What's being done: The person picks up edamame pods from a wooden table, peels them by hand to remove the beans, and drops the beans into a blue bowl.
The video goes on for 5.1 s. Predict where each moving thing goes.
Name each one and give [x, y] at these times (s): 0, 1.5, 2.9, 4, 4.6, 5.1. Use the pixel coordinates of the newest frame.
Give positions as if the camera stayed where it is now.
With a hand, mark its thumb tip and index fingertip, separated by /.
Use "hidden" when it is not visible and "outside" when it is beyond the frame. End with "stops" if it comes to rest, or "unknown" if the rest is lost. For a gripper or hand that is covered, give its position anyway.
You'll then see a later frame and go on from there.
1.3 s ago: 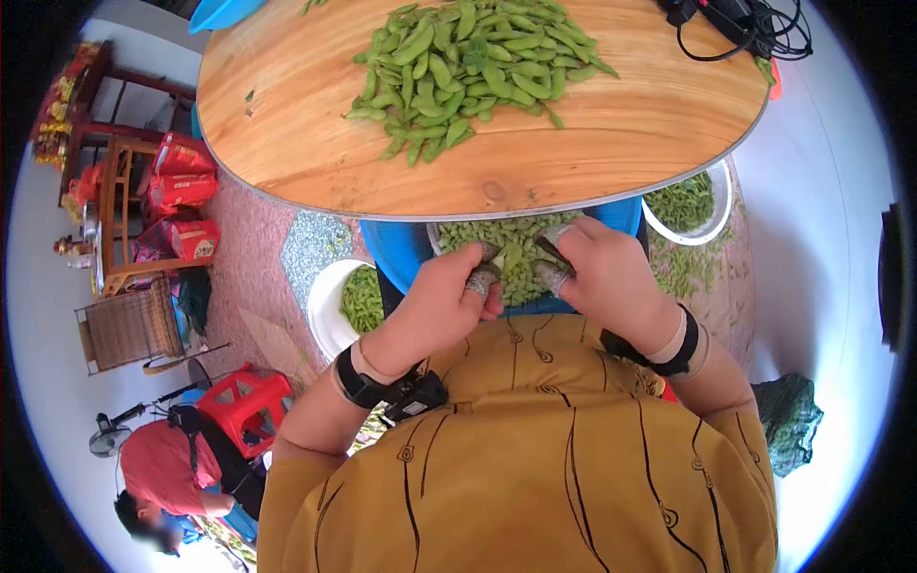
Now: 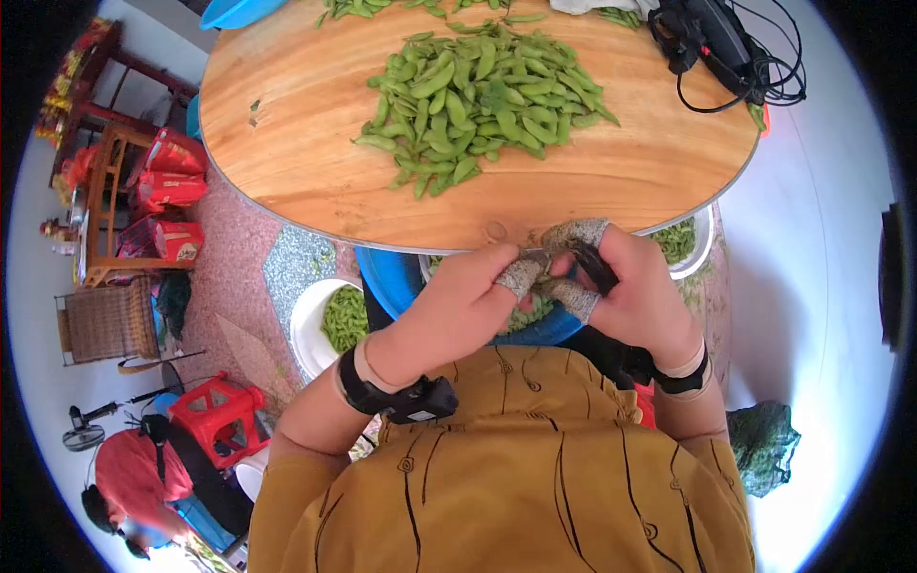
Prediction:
small black peeling tool: [593, 266] [553, 283] [542, 191] [556, 266] [544, 284] [535, 296]
green edamame pod: [545, 272] [522, 295] hidden hidden hidden hidden
green edamame pod: hidden hidden [471, 178] [515, 250] [516, 281] [456, 317]
left hand: [508, 285]/[532, 261] [500, 286]/[515, 289] [449, 220]/[460, 193] [485, 277]/[506, 252] [497, 281]/[510, 286] [454, 317]/[462, 321]
right hand: [564, 288]/[565, 257] [534, 307]/[538, 290] [527, 210]/[541, 188] [562, 297]/[521, 246] [562, 311]/[536, 281] [525, 306]/[531, 282]

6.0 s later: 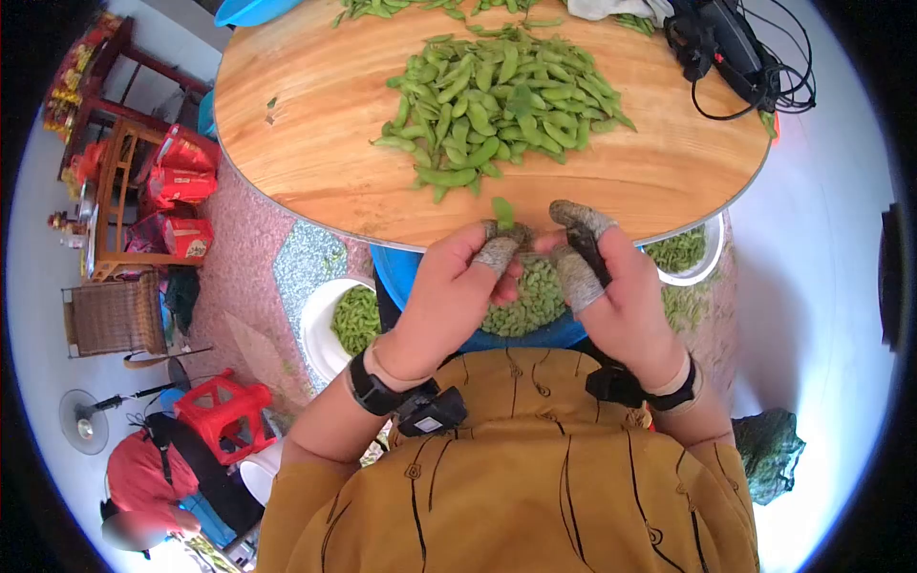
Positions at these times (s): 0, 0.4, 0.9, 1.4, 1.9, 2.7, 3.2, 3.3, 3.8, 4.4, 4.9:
small black peeling tool: [587, 252] [571, 271] [563, 295] [551, 287] [547, 301] [532, 328] [518, 302] [521, 303] [558, 238] [555, 246] [554, 266]
green edamame pod: [503, 216] [527, 252] [539, 292] [518, 278] [525, 323] [512, 342] hidden hidden hidden hidden hidden
green edamame pod: [446, 178] [446, 178] [446, 178] [446, 178] [446, 178] [446, 178] [446, 178] [446, 178] [506, 211] [523, 237] [527, 268]
left hand: [498, 259]/[525, 241] [500, 297]/[533, 278] [526, 322]/[528, 336] [493, 304]/[495, 297] [498, 339]/[507, 336] [493, 357]/[508, 357] [396, 278]/[396, 254] [410, 216]/[413, 194] [478, 252]/[490, 219] [487, 265]/[500, 242] [494, 281]/[499, 270]
right hand: [566, 268]/[566, 219] [573, 296]/[546, 264] [565, 305]/[534, 296] [549, 306]/[531, 306] [550, 313]/[553, 288] [529, 345]/[540, 325] [519, 320]/[524, 305] [523, 320]/[528, 300] [550, 269]/[528, 212] [553, 271]/[522, 228] [554, 278]/[525, 267]

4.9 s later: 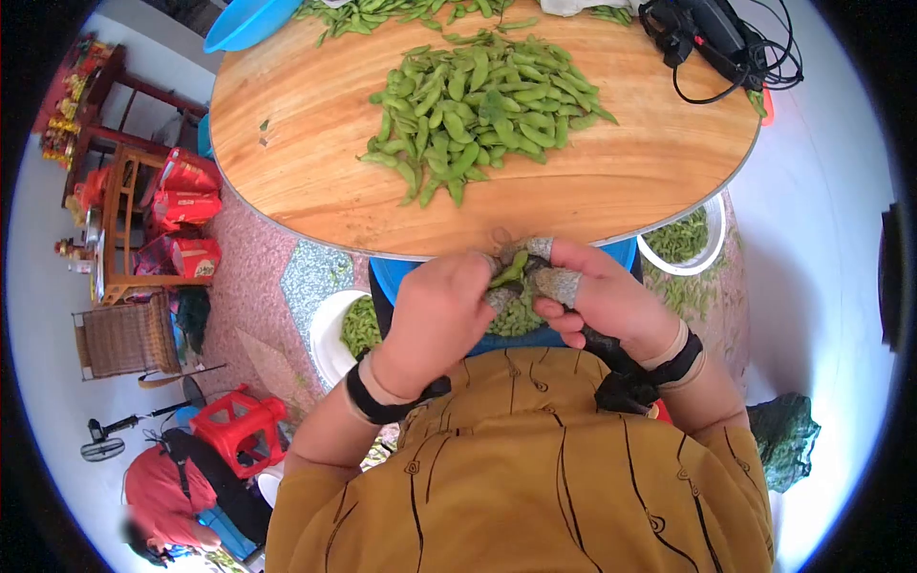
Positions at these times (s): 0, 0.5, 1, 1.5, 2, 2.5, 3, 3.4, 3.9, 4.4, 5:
small black peeling tool: [536, 265] [549, 279] [548, 286] [539, 282] [531, 295] [525, 307] [524, 309] [535, 260] [548, 247] [549, 252] [540, 279]
green edamame pod: [512, 269] [514, 274] [506, 280] [510, 304] [500, 318] [395, 329] hidden hidden hidden hidden hidden
green edamame pod: hidden hidden hidden [380, 158] [380, 158] [380, 158] [384, 152] [418, 175] [486, 214] [513, 237] [515, 281]
left hand: [481, 284]/[484, 273] [495, 285]/[507, 281] [470, 320]/[499, 306] [478, 328]/[497, 318] [498, 339]/[503, 346] [390, 344]/[387, 336] [360, 178]/[361, 152] [404, 213]/[416, 178] [470, 246]/[486, 229] [497, 274]/[509, 253] [500, 304]/[491, 287]
right hand: [536, 277]/[508, 268] [550, 292]/[521, 280] [553, 307]/[565, 288] [546, 308]/[555, 290] [510, 327]/[527, 317] [525, 319]/[526, 300] [534, 324]/[530, 304] [530, 288]/[510, 245] [546, 272]/[522, 233] [550, 278]/[521, 243] [533, 292]/[512, 290]

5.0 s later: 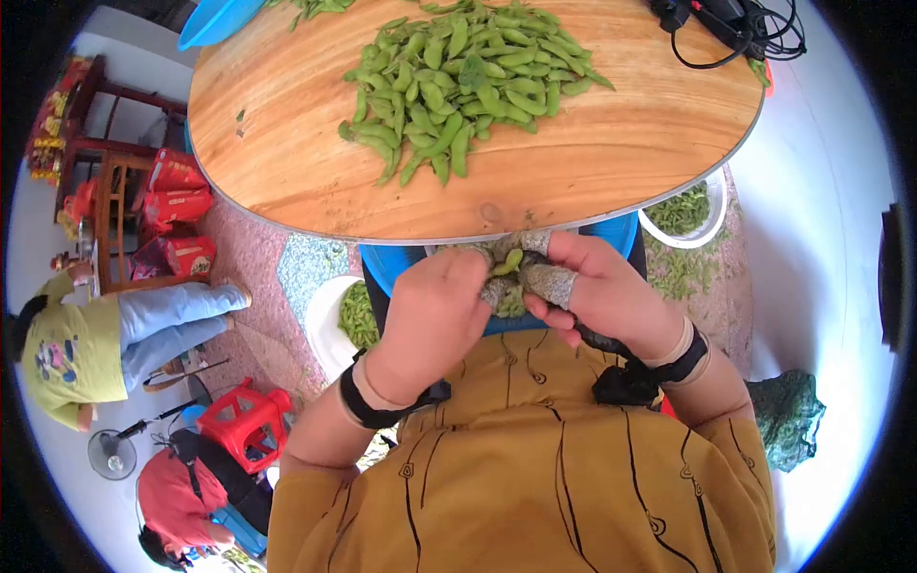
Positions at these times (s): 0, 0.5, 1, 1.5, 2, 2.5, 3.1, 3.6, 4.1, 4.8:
small black peeling tool: [534, 261] [557, 272] [555, 272] [542, 273] [517, 264] [528, 199] [538, 242] [534, 270] [529, 254] [532, 281]
green edamame pod: [509, 262] [509, 275] [511, 278] [509, 288] hidden hidden hidden hidden hidden hidden
green edamame pod: [460, 150] [460, 150] [460, 150] [460, 150] [460, 150] [478, 203] [489, 224] [506, 272] [497, 250] [509, 285]
left hand: [493, 288]/[482, 270] [489, 306]/[502, 313] [467, 309]/[489, 306] [493, 307]/[501, 306] [372, 339]/[360, 332] [444, 238]/[440, 196] [475, 264]/[499, 253] [494, 308]/[499, 289] [476, 274]/[477, 261] [477, 315]/[497, 315]
right hand: [528, 275]/[504, 274] [540, 295]/[540, 275] [554, 291]/[563, 268] [527, 303]/[523, 297] [500, 280]/[511, 256] [507, 223]/[513, 196] [537, 272]/[506, 220] [542, 284]/[502, 274] [532, 271]/[507, 268] [520, 308]/[536, 277]

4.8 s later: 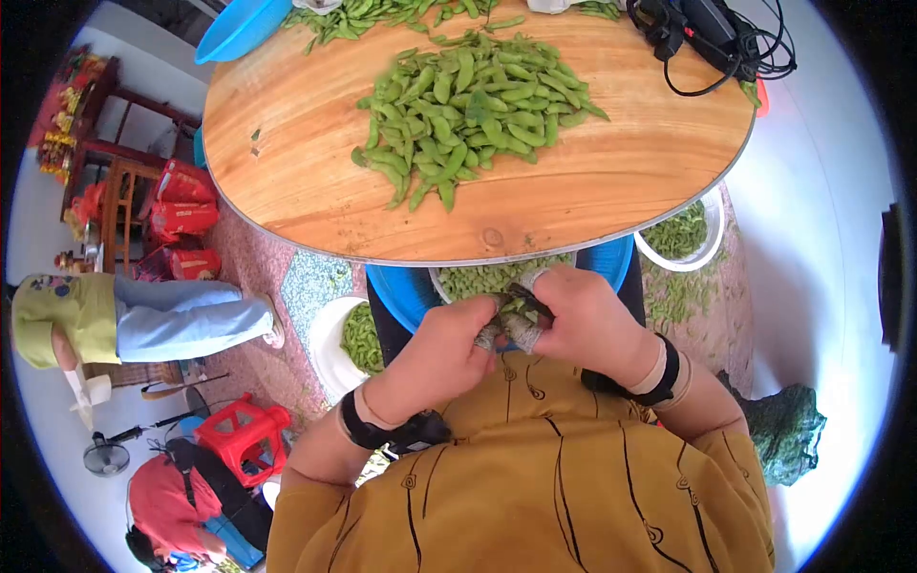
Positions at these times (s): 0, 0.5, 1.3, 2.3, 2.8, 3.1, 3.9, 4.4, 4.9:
small black peeling tool: [530, 301] [517, 298] [551, 157] [554, 259] [546, 262] [539, 266] [549, 295] [548, 295] [567, 185]
green edamame pod: hidden hidden [528, 142] [520, 242] [522, 261] [518, 260] [504, 287] [490, 319] hidden
left hand: [478, 332]/[497, 333] [472, 332]/[494, 325] [425, 317]/[429, 294] [486, 280]/[504, 264] [511, 298]/[510, 280] [484, 284]/[489, 271] [473, 310]/[480, 297] [456, 348]/[463, 338] [483, 467]/[512, 446]
right hand: [519, 326]/[534, 297] [518, 318]/[529, 293] [552, 162]/[549, 138] [557, 283]/[524, 244] [546, 277]/[518, 270] [540, 286]/[517, 275] [549, 310]/[553, 295] [527, 325]/[531, 309] [545, 202]/[558, 184]

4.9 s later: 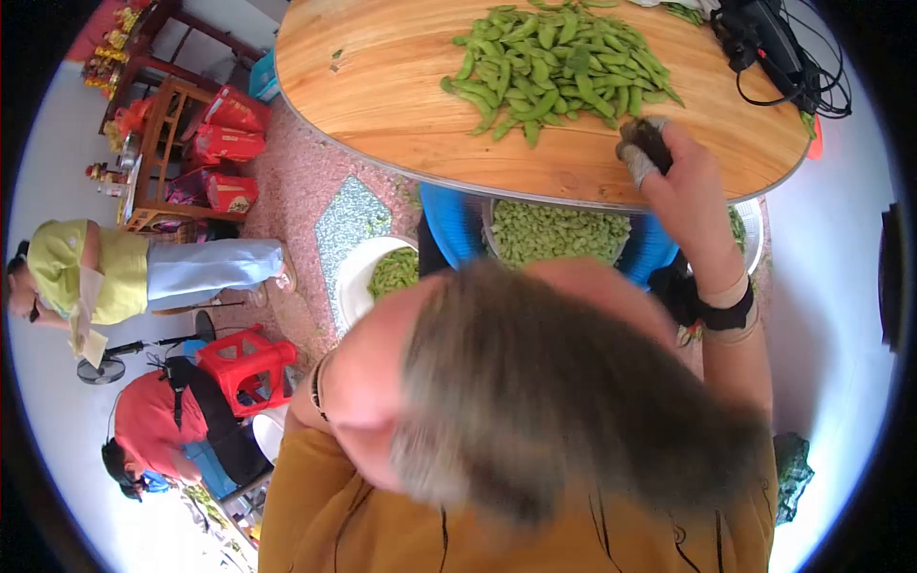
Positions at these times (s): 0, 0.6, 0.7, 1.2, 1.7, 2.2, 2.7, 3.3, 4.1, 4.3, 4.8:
small black peeling tool: [649, 145] [650, 129] [653, 151] [644, 190] [641, 187] [634, 209] [621, 230] [594, 243] [586, 232] [579, 236] [606, 224]
green edamame pod: hidden [602, 114] [605, 129] [601, 157] [608, 176] [607, 206] [590, 230] [574, 259] [544, 205] [541, 206] [555, 209]
left hand: [605, 333]/[610, 340] [535, 195]/[565, 172] [556, 195]/[575, 185] [574, 195]/[598, 173] [578, 203]/[591, 185] [583, 242]/[592, 233] [566, 217]/[580, 244] [545, 283]/[561, 261] [534, 235]/[552, 228] [541, 236]/[559, 229] [540, 236]/[559, 224]
right hand: [627, 154]/[640, 143] [619, 142]/[638, 136] [618, 163]/[636, 156] [637, 216]/[622, 171] [642, 212]/[610, 173] [637, 225]/[603, 206] [625, 244]/[595, 229] [589, 266]/[604, 244] [579, 250]/[592, 234] [581, 255]/[593, 240] [607, 255]/[608, 231]

